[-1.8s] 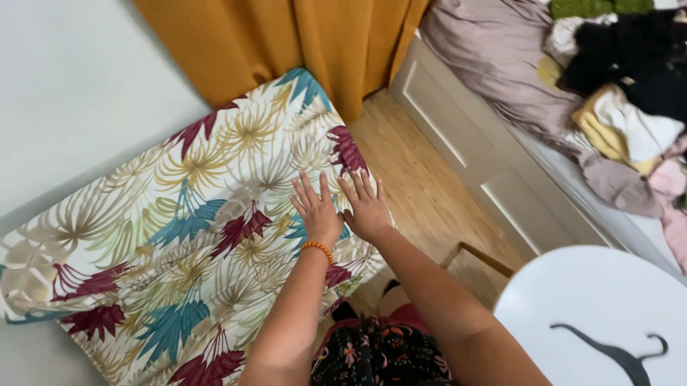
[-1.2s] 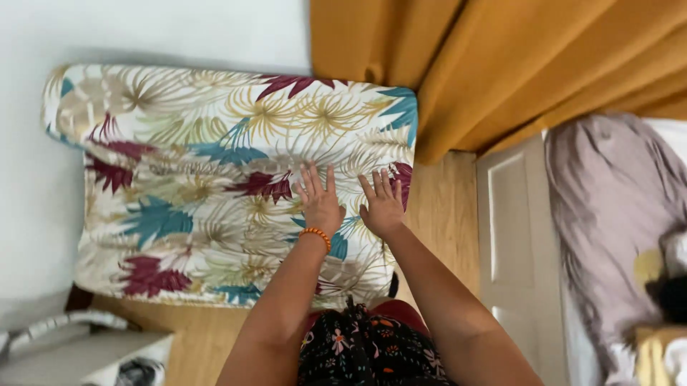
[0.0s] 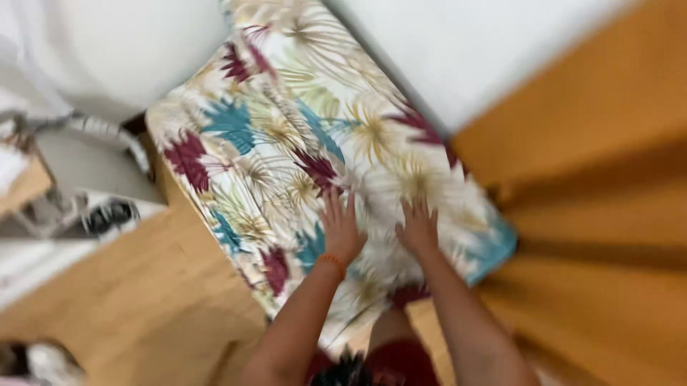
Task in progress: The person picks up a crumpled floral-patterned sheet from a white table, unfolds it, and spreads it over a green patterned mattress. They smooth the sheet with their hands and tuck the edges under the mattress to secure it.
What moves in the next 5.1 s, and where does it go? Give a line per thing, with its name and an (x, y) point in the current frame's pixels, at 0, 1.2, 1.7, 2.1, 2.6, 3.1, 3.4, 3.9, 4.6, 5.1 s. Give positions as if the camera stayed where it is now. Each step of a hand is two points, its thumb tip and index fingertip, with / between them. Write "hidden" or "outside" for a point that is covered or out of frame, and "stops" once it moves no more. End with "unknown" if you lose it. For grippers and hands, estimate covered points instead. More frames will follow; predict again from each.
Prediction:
floral-patterned sheet: (311, 172) (343, 182) (341, 184) (349, 182) (345, 187) (348, 183) (355, 176) (364, 178) (379, 185) (382, 198)
left hand: (366, 237)/(349, 195) (448, 195)/(390, 187) (447, 194)/(388, 190) (444, 190)/(389, 188) (388, 191)/(379, 195) (427, 178)/(379, 187) (438, 183)/(387, 185) (478, 221)/(438, 190) (474, 230)/(450, 209) (497, 250)/(487, 233)
right hand: (397, 228)/(404, 200) (422, 159)/(434, 130) (423, 153)/(437, 139) (433, 142)/(434, 148) (450, 145)/(449, 152) (443, 146)/(449, 137) (444, 148)/(448, 129) (445, 155)/(450, 132) (480, 226)/(476, 209) (509, 254)/(506, 246)

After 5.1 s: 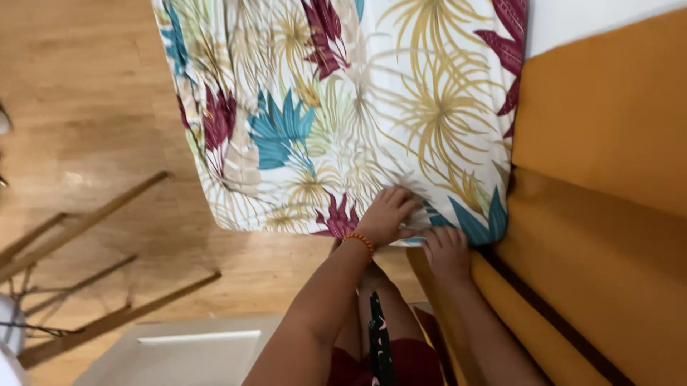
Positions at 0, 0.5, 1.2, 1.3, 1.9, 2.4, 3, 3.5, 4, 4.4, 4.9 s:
floral-patterned sheet: (333, 70) (340, 69) (280, 61) (269, 67) (186, 121) (153, 104) outside (179, 12) outside outside outside
left hand: (413, 231)/(420, 206) (410, 250)/(423, 208) (308, 249)/(284, 197) (279, 248)/(253, 199) (59, 269)/(6, 225) outside outside outside outside (17, 29)/outside outside
right hand: (423, 245)/(428, 235) (424, 260)/(428, 261) (309, 246)/(299, 202) (281, 248)/(267, 203) (68, 263)/(31, 220) outside outside outside outside (26, 44)/outside (58, 49)/outside

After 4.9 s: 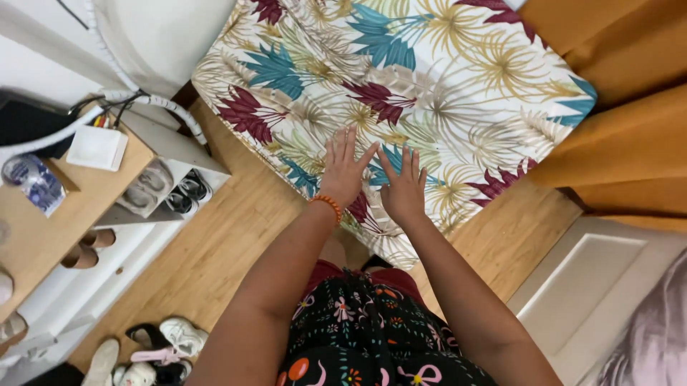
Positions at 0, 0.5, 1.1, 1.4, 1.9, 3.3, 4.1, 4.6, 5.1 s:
floral-patterned sheet: (381, 99) (379, 88) (383, 101) (366, 110) (375, 127) (389, 140) (354, 142) (350, 130) (350, 130)
left hand: (357, 171)/(376, 140) (366, 173)/(386, 142) (359, 233)/(381, 215) (362, 221)/(371, 212) (396, 218)/(407, 212) (379, 205)/(383, 194) (322, 205)/(325, 204) (296, 181)/(295, 170) (268, 157)/(254, 137)
right hand: (385, 188)/(381, 149) (382, 185)/(390, 149) (379, 253)/(396, 236) (392, 244)/(393, 244) (415, 227)/(419, 231) (445, 235)/(460, 233) (381, 228)/(379, 226) (342, 213)/(340, 207) (298, 181)/(300, 171)

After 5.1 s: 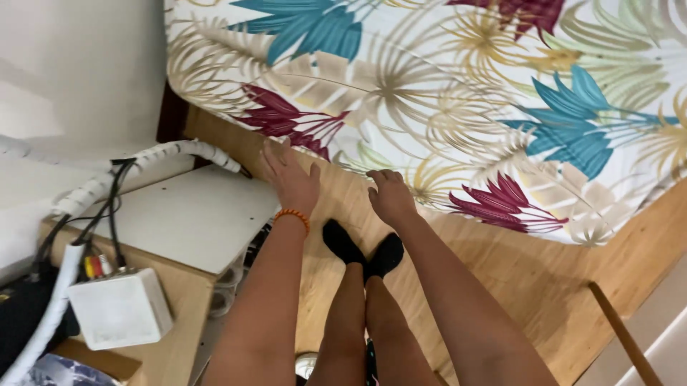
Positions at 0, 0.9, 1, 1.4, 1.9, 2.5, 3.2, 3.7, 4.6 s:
floral-patterned sheet: (451, 75) (468, 53) (468, 54) (454, 35) (449, 30) (444, 23) (436, 14) (426, 5) (442, 6)
left hand: (316, 165)/(286, 139) (266, 141)/(255, 139) (263, 133)/(261, 133) (245, 85)/(220, 76) (212, 82)/(211, 81) (258, 36)/(245, 4) (209, 57)/(212, 35) (229, 84)/(215, 93) (207, 73)/(214, 83)
right hand: (371, 191)/(370, 172) (365, 157)/(359, 146) (365, 147)/(357, 134) (336, 92)/(333, 63) (296, 115)/(292, 108) (318, 82)/(306, 54) (282, 111)/(256, 94) (273, 128)/(257, 106) (269, 134)/(260, 123)

